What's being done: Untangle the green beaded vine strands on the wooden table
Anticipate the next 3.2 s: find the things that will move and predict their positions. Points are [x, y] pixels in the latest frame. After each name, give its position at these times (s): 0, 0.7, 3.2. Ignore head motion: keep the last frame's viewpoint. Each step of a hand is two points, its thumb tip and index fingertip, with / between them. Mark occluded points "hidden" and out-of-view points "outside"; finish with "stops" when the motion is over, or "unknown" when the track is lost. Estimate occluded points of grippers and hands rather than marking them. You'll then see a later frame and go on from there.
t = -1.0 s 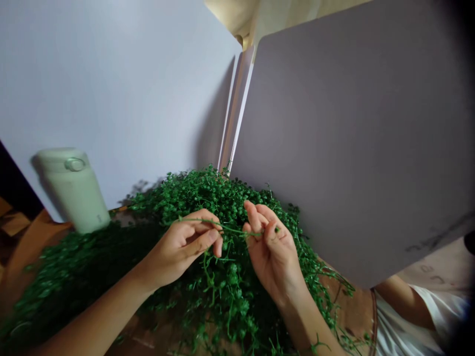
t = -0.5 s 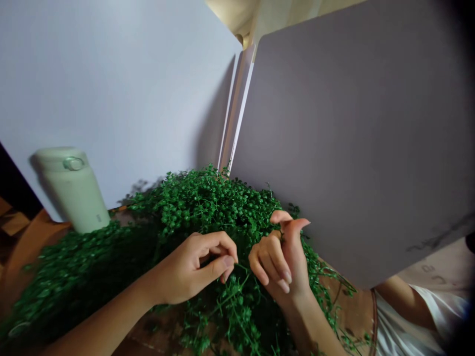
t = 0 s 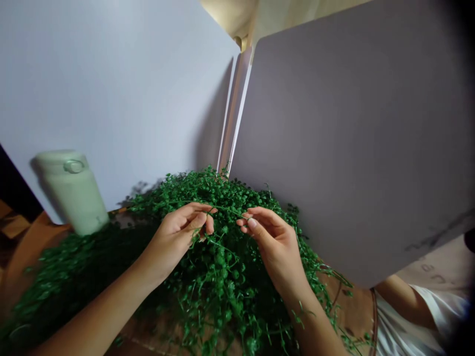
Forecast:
green beaded vine strand: [223, 252] [224, 255] [118, 192]
left hand: [212, 214]/[212, 216] [211, 214]/[211, 216] [76, 121]/[57, 129]
right hand: [249, 220]/[247, 214] [242, 228]/[236, 226] [243, 224]/[237, 224]

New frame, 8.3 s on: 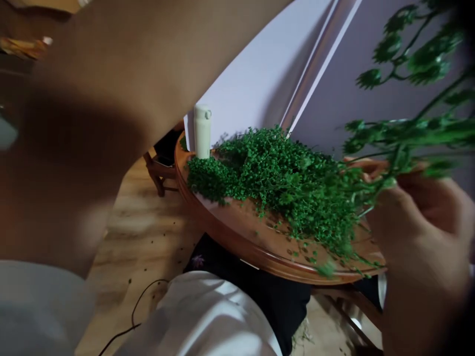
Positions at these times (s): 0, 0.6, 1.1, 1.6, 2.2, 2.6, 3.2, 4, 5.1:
green beaded vine strand: [412, 124] outside [317, 143] [300, 158] hidden hidden hidden hidden hidden
right hand: [375, 181]/[379, 176] [470, 80]/[440, 99] [353, 135]/[347, 149] [321, 154]/[318, 169] [304, 159]/[306, 162] [325, 154]/[320, 161] [305, 162]/[294, 175] [313, 158]/[304, 169] [304, 161]/[299, 157]

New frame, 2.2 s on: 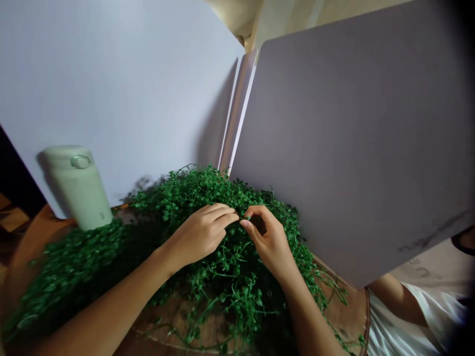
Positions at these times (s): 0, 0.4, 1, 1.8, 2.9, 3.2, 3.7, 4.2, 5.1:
left hand: [220, 224]/[240, 219] [224, 227]/[242, 223] [236, 234]/[250, 230] [224, 215]/[237, 210] [232, 220]/[240, 212] [232, 220]/[240, 213] [228, 217]/[239, 211] [226, 216]/[231, 212] [222, 210]/[228, 207]
right hand: [244, 218]/[246, 219] [266, 212]/[263, 220] [243, 231]/[236, 243] [252, 219]/[246, 234] [243, 222]/[237, 214] [246, 219]/[237, 224] [241, 224]/[234, 210] [232, 235]/[234, 212] [236, 238]/[226, 224]

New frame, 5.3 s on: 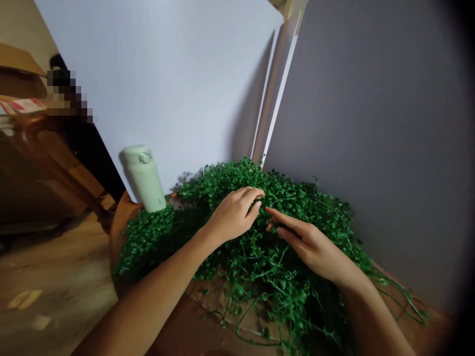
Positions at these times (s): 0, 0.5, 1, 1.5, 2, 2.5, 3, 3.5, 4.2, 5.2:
pale green flip-top thermos: [145, 178] [145, 178] [153, 179] [153, 180] [156, 181] [156, 181] [157, 181] [157, 182] [157, 184] [116, 208]
left hand: [261, 203]/[267, 197] [161, 150]/[155, 133] [158, 162]/[145, 147] [144, 159]/[140, 147] [157, 165]/[146, 148] [160, 169]/[144, 145] [155, 172]/[137, 146] [157, 171]/[141, 147] [155, 168]/[140, 152] [159, 229]/[84, 146]
right hand: [277, 229]/[264, 211] [277, 218]/[276, 227] [295, 210]/[277, 220] [280, 219]/[275, 232] [292, 212]/[296, 236] [277, 218]/[264, 212] [279, 216]/[262, 215] [280, 216]/[282, 232] [282, 214]/[266, 220] [277, 212]/[277, 227]

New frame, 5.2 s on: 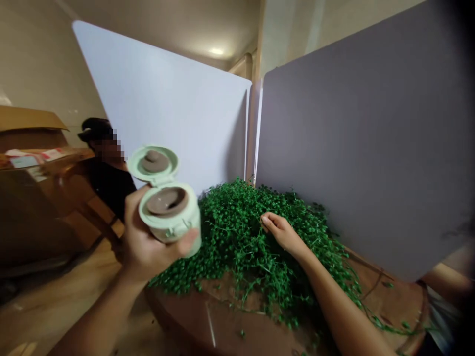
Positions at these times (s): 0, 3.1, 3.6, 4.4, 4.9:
pale green flip-top thermos: [174, 218] hidden hidden [156, 208] [168, 205]

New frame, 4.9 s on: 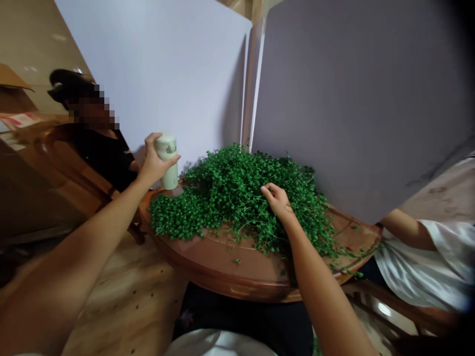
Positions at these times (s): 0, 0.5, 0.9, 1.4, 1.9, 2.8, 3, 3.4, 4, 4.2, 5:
left hand: [176, 158]/[158, 137] [175, 160]/[157, 146] [172, 153]/[164, 146] [169, 147]/[162, 146] [181, 140]/[181, 130] [249, 189]/[258, 183] [252, 191]/[260, 188] stops
right hand: [260, 187]/[263, 194] [263, 187]/[262, 190] [263, 188]/[262, 192] [262, 187]/[263, 193] [259, 189]/[261, 195] [266, 187]/[265, 179] [265, 189]/[265, 174] [269, 186]/[267, 183] [278, 188]/[272, 183] [281, 187]/[277, 184] [278, 188]/[270, 186]

